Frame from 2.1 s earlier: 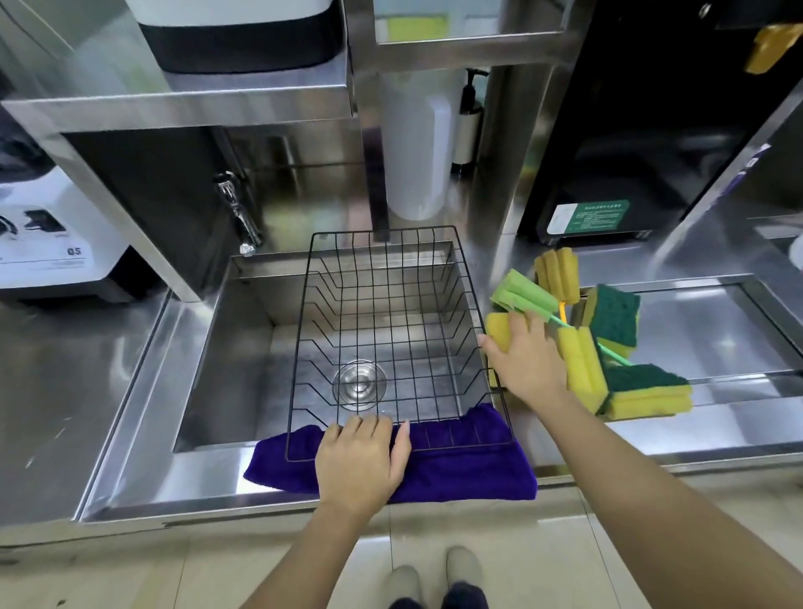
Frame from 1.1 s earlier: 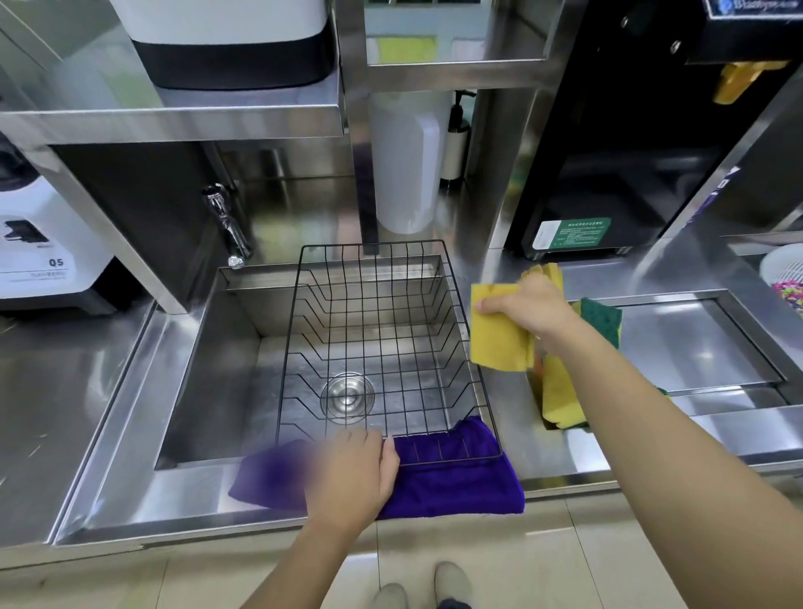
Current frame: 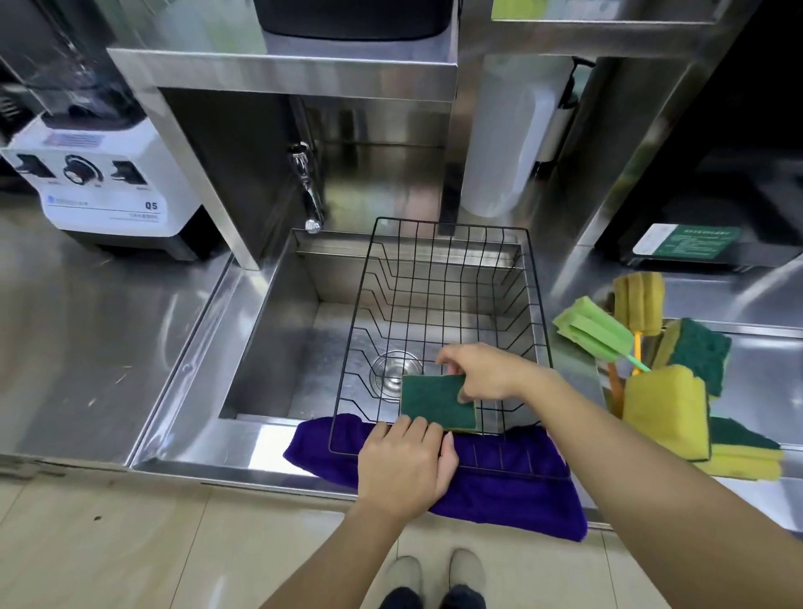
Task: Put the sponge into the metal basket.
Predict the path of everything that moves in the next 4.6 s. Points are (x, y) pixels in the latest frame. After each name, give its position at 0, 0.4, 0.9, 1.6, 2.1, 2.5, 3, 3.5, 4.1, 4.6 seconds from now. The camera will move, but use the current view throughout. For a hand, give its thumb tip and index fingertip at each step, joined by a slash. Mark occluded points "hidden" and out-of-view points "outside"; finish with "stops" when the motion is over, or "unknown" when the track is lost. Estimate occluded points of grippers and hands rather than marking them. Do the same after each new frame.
yellow and green sponge: (438, 402) (404, 402) stops
yellow and dark green sponge: (666, 411) (666, 411) (666, 411) (666, 411) (651, 419) (570, 322) (428, 331) (426, 349) (405, 351) (410, 350)
right hand: (458, 399)/(434, 360) (427, 388)/(411, 381) (423, 390)/(406, 379) (630, 328)/(666, 313) (607, 405)/(644, 386) (534, 320)/(571, 297) (426, 355)/(442, 315) (417, 363)/(436, 317) (403, 373)/(411, 328) (426, 350)/(447, 310)

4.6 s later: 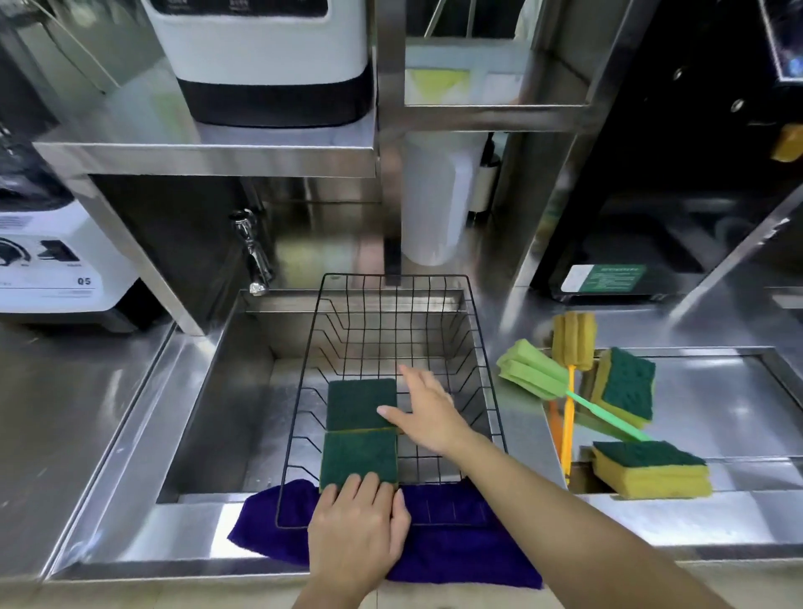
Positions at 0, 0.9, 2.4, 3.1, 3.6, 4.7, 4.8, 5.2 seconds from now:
yellow and green sponge: (650, 468) (650, 468) (395, 345) (363, 360) stops
yellow and green sponge: (624, 387) (624, 387) (624, 387) (624, 387) (624, 387) (630, 355) (633, 342) (560, 290)
left hand: (393, 485)/(378, 506) (519, 516)/(483, 507) (399, 489)/(365, 502) (398, 492)/(364, 503) (395, 491)/(364, 498) (504, 502)/(467, 499) (503, 503)/(467, 499) (427, 483)/(392, 494)
right hand: (378, 404)/(398, 360) (625, 436)/(685, 440) (406, 331)/(424, 342) (383, 355)/(394, 366) (426, 347)/(433, 350) (616, 370)/(652, 363) (623, 342)/(651, 334) (561, 294)/(592, 281)

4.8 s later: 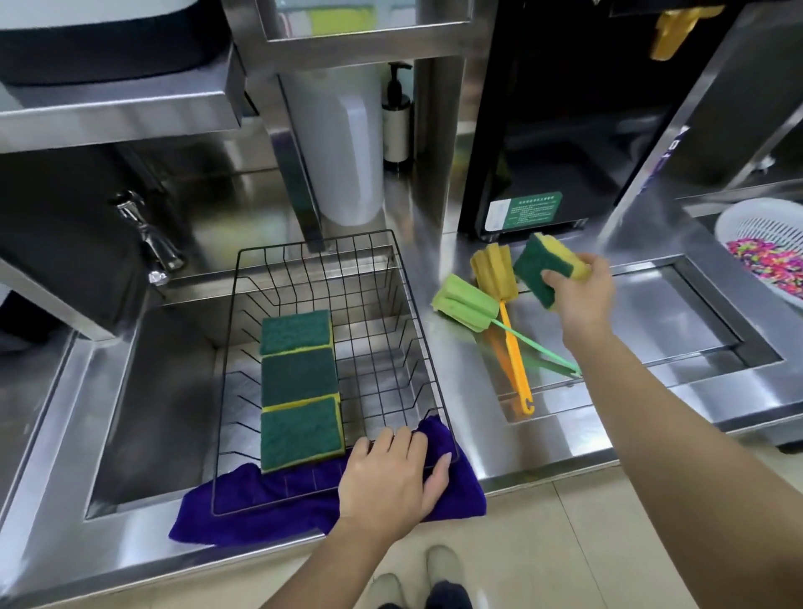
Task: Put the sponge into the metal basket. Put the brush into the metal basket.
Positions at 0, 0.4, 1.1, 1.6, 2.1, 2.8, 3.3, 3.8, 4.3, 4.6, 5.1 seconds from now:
yellow and green sponge: (550, 269) (470, 227) (331, 282) (304, 286) (301, 289) (295, 296) stops
green sponge brush: (494, 320) (494, 320) (494, 320) (494, 320) (494, 320) (494, 320) (495, 322) (496, 323) (499, 270) (415, 253) (360, 349)
left hand: (441, 445)/(410, 448) (364, 442)/(334, 460) (347, 450)/(325, 471) (346, 450)/(324, 472) (346, 452)/(326, 472) (344, 453)/(324, 474) (340, 444)/(323, 469) (417, 442)/(386, 453) (418, 444)/(387, 454) (381, 439)/(356, 457) (335, 444)/(322, 467)
right hand: (540, 270)/(566, 259) (471, 231)/(501, 214) (345, 272)/(359, 280) (317, 277)/(332, 284) (313, 276)/(332, 282) (306, 306)/(322, 306) (402, 274)/(403, 270) (511, 340)/(524, 333) (523, 298)/(519, 297) (415, 279)/(417, 286) (354, 367)/(371, 361)

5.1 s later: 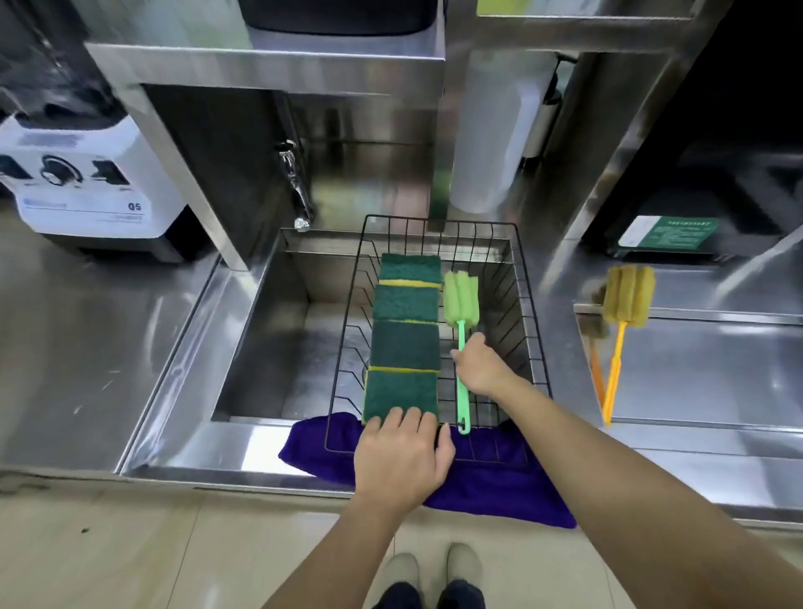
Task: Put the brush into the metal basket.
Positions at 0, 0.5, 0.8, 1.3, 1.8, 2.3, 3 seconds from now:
yellow sponge brush with orange handle: (622, 330) (622, 330) (622, 330) (618, 334) (656, 291) (513, 278) (486, 318)
left hand: (438, 417)/(420, 435) (436, 419)/(417, 436) (486, 427)/(455, 437) (517, 437)/(484, 441) (518, 439)/(484, 441) (465, 422)/(440, 439) (463, 421)/(442, 436)
right hand: (456, 351)/(470, 348) (461, 342)/(473, 346) (516, 315)/(511, 321) (611, 364)/(631, 376) (625, 345)/(623, 351) (500, 321)/(502, 334) (488, 400)/(477, 404)

